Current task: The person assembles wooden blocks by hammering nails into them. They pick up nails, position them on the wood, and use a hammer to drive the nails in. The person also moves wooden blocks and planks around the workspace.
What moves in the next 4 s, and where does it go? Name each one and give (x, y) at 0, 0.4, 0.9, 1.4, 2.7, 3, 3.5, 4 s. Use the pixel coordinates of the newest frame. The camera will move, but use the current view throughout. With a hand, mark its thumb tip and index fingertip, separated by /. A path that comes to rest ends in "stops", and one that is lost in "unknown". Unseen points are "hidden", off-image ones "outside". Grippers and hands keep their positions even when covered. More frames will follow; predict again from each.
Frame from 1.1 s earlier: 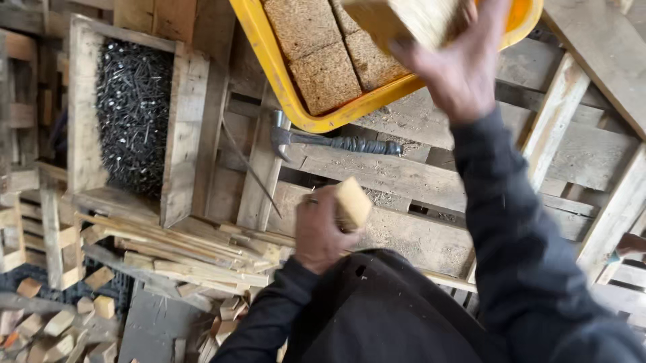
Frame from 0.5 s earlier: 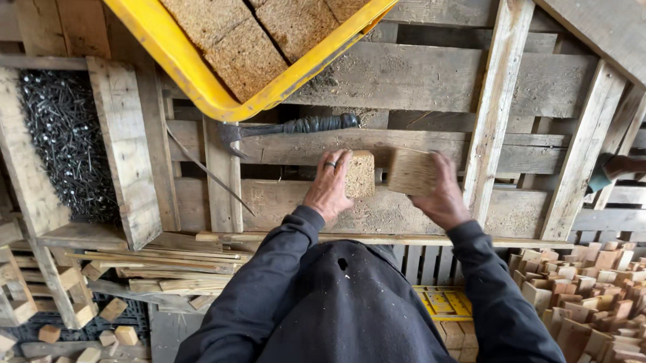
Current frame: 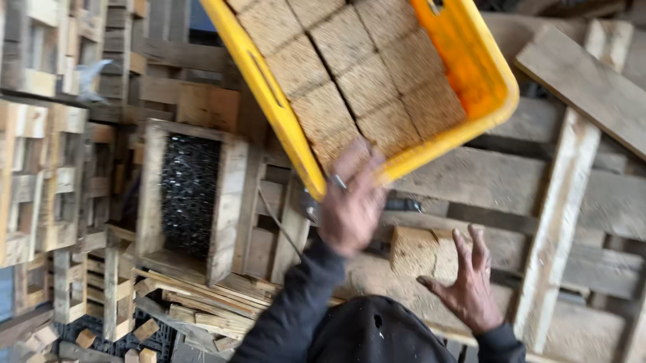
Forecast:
pressed wood chip block: (447, 255) hidden hidden hidden (475, 321) (486, 341) (487, 346) outside
pressed wood chip block: hidden outside outside (379, 155) (435, 278) (437, 274) (441, 276) (461, 290)
left hand: (382, 184)/(372, 154) outside outside (335, 138)/(373, 127) (418, 300)/(443, 259) (422, 298)/(447, 250) (431, 302)/(456, 252) (454, 309)/(458, 249)
right hand: (421, 279)/(453, 228) (362, 143)/(360, 125) (363, 144)/(363, 127) (442, 216)/(449, 190) (444, 334)/(506, 325) (453, 350)/(518, 344) (458, 350)/(522, 353) (450, 333)/(489, 322)

